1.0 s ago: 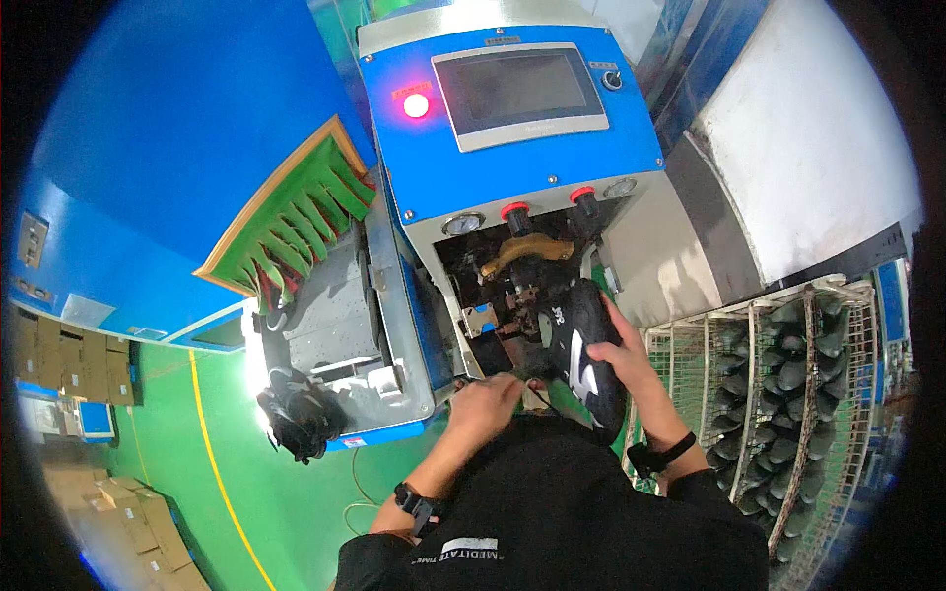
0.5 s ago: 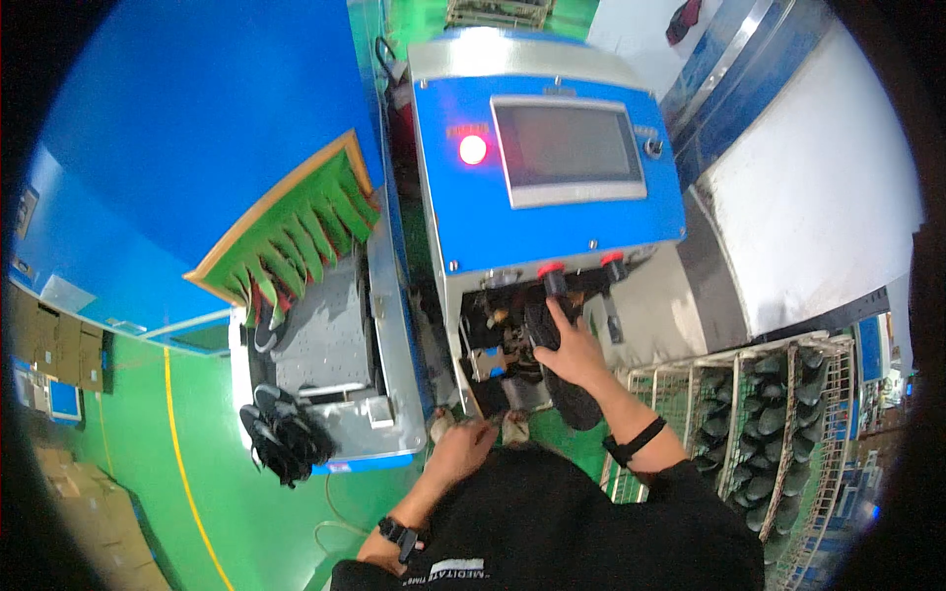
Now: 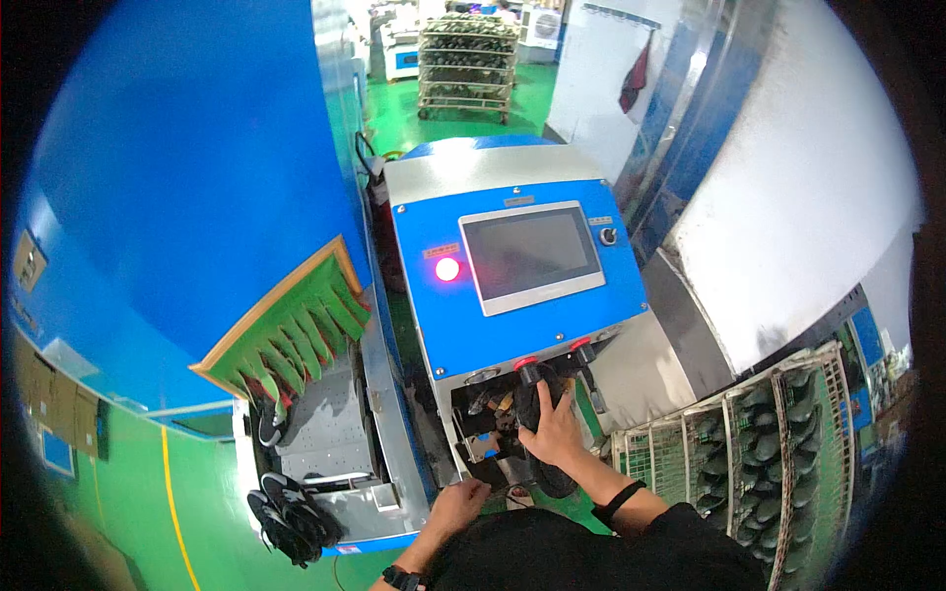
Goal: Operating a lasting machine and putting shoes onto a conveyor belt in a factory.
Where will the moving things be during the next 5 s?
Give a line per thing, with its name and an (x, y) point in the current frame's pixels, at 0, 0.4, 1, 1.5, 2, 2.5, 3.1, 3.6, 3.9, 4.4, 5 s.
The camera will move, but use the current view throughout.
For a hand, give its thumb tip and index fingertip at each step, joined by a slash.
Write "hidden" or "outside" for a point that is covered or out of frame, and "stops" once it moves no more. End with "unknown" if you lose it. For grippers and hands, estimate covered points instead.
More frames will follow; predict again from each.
black sneaker with white logo: (544, 436) (549, 466) (510, 530) (554, 531) (611, 541) (565, 526) (337, 487) (340, 497) stops
green shoe last: hidden hidden (533, 449) (647, 535) outside hidden hidden hidden hidden hidden hidden
black sneaker with white logo: (272, 418) (272, 418) (272, 418) (272, 418) (272, 418) (272, 418) (272, 418) (272, 418) (269, 421) (301, 397) (520, 474)
left hand: (485, 488)/(481, 488) (515, 469)/(527, 488) (500, 508)/(512, 513) (560, 541)/(542, 517) (618, 546)/(621, 526) (569, 538)/(537, 526) (354, 528)/(339, 518) (299, 454)/(293, 445) (287, 394)/(266, 387) (300, 422)/(283, 402) (500, 533)/(463, 476)
right hand: (524, 426)/(546, 376) (548, 501)/(563, 468) (533, 480)/(540, 453) (651, 556)/(642, 549) outside outside (593, 451)/(594, 436) (453, 366)/(450, 326) (458, 381)/(457, 342) (438, 363)/(440, 331) (521, 495)/(500, 415)

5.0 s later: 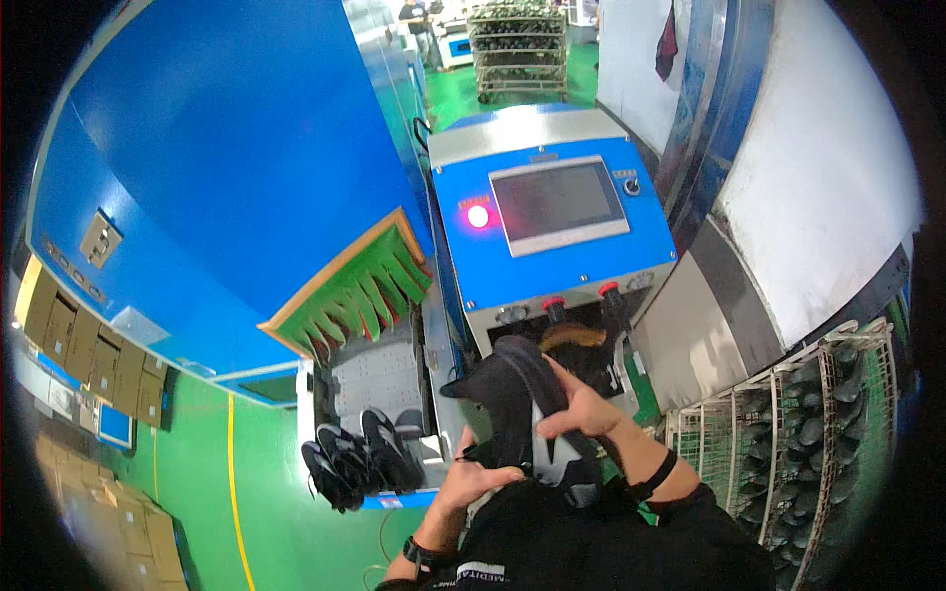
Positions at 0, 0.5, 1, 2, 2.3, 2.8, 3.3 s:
black sneaker with white logo: (544, 414) (637, 442) (602, 398) (584, 391) (553, 491) (526, 468) (559, 461)
green shoe last: (498, 406) hidden hidden hidden (580, 406) (595, 409) (749, 420)
left hand: (518, 474)/(494, 417) (589, 479)/(574, 492) (534, 434)/(538, 437) (537, 425)/(548, 439) (560, 453)/(572, 482) (510, 446)/(526, 446) (545, 444)/(553, 435)
right hand: (541, 434)/(530, 356) (640, 426)/(635, 402) (584, 392)/(594, 339) (571, 437)/(596, 398) (574, 520)/(566, 483) (600, 448)/(602, 419) (720, 430)/(748, 427)

